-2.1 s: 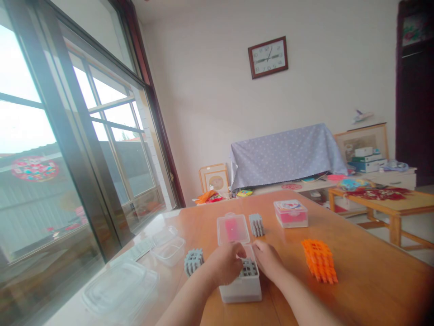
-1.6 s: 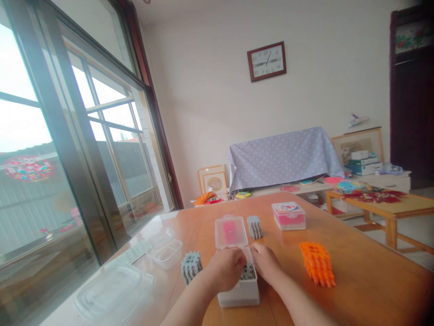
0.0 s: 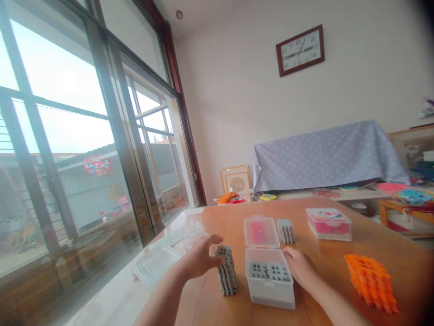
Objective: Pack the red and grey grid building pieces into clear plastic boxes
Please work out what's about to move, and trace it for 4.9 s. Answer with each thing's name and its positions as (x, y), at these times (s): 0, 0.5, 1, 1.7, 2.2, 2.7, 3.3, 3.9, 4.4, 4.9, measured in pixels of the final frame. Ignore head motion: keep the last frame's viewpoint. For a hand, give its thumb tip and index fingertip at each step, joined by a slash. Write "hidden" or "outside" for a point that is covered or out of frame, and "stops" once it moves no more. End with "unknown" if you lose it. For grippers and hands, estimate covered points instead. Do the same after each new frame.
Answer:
grey grid building piece: (223, 253) (240, 243) (274, 265) (278, 268) stops
grey grid building piece: hidden hidden (226, 254) (226, 254) (226, 254) (224, 256) (257, 254) (261, 264) (264, 268) (259, 267)
left hand: (220, 262)/(223, 243) (240, 252)/(240, 241) (278, 277)/(273, 265) (272, 270)/(278, 274) (231, 246)/(237, 241) (224, 266)/(226, 248) (260, 269)/(262, 252) (262, 274)/(265, 259) (257, 268)/(264, 274) (238, 252)/(248, 250)

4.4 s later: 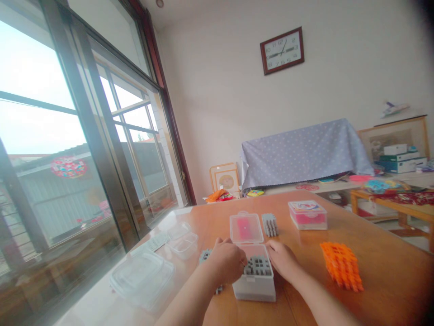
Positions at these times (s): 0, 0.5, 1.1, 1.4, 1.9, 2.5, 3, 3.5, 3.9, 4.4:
grey grid building piece: (205, 256) (207, 256) (208, 255) (229, 246) (257, 261) (263, 264) (260, 263) stops
grey grid building piece: hidden hidden hidden hidden (209, 258) (209, 258) (209, 258) (209, 259) (229, 244) (244, 259)
left hand: (241, 266)/(247, 271) (221, 251)/(232, 249) (207, 267)/(210, 247) (232, 259)/(232, 244) (264, 274)/(256, 256) (259, 267)/(261, 279) (230, 245)/(235, 244) (210, 270)/(216, 252) (231, 255)/(234, 241) (247, 269)/(250, 256)

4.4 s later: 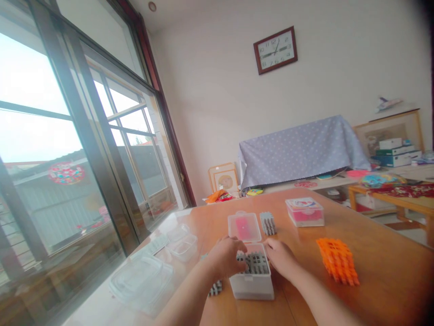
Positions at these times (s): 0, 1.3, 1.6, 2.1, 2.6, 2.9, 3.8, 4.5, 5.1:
grey grid building piece: hidden (209, 264) (209, 261) (218, 247) (253, 259) (259, 261) (256, 265) stops
left hand: (245, 269)/(248, 255) (209, 248)/(217, 241) (206, 272)/(212, 250) (219, 256)/(222, 244) (256, 265)/(256, 251) (251, 263)/(258, 266) (206, 300)/(211, 301) (205, 309)/(208, 312) (198, 308)/(191, 281)
right hand: (264, 245)/(263, 254) (264, 245)/(264, 254) (263, 246)/(265, 257) (262, 246)/(264, 256) (265, 245)/(265, 255) (265, 245)/(265, 254) (268, 247)/(267, 254) (281, 284)/(278, 278) (278, 286)/(277, 281)

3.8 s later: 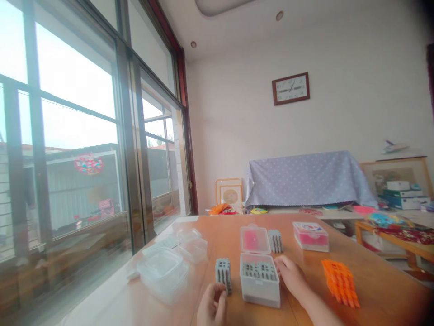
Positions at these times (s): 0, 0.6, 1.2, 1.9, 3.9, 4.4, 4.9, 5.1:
left hand: (226, 290)/(227, 295) (222, 300)/(225, 303) (213, 301)/(206, 278) (224, 304)/(214, 257) unknown
right hand: (278, 259)/(276, 267) (290, 290)/(287, 287) (287, 292)/(285, 291) (285, 291)/(283, 291) (286, 290)/(283, 291) (285, 292)/(286, 279) (271, 291)/(271, 288) (274, 294)/(276, 300)

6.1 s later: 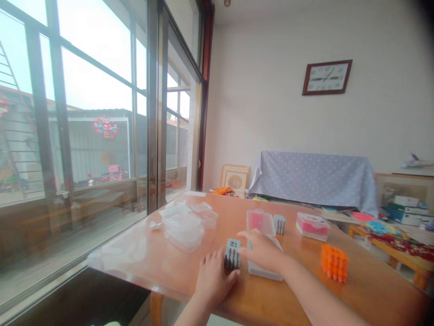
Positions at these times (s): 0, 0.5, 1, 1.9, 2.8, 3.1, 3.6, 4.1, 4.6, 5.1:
grey grid building piece: (234, 244) (233, 244) (257, 236) (254, 243) (257, 246) (257, 246) (257, 246) hidden hidden hidden
grey grid building piece: hidden hidden (234, 245) (234, 245) (269, 239) (273, 244) (272, 248) hidden hidden hidden
grey grid building piece: hidden hidden hidden hidden (233, 246) (233, 246) (233, 246) (233, 246) (236, 241) (258, 239)
left hand: (236, 274)/(228, 251) (236, 274)/(228, 252) (235, 272)/(229, 254) (235, 272)/(230, 258) stops
right hand: (242, 250)/(238, 237) (239, 249)/(233, 237) (262, 242)/(257, 234) (249, 242)/(245, 240) (272, 246)/(265, 238) (277, 250)/(269, 244) (274, 247)/(275, 256) (245, 248)/(238, 240) (242, 247)/(237, 235) (263, 245)/(259, 238)

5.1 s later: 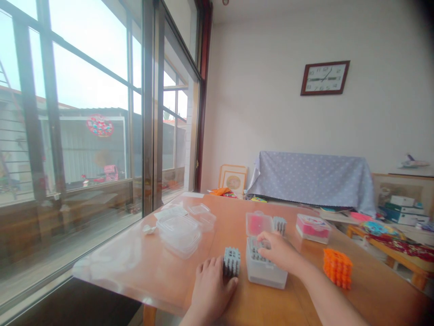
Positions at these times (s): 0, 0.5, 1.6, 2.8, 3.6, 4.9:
grey grid building piece: (232, 254) (232, 254) (232, 254) (232, 253) (240, 238) (272, 252)
left hand: (233, 281)/(228, 269) (233, 281)/(229, 267) (233, 280)/(228, 265) (232, 258)/(228, 240) (238, 247)/(238, 234) (249, 243)/(250, 241)
right hand: (263, 251)/(260, 243) (263, 248)/(258, 249) (287, 247)/(284, 242) (297, 264)/(295, 261) stops

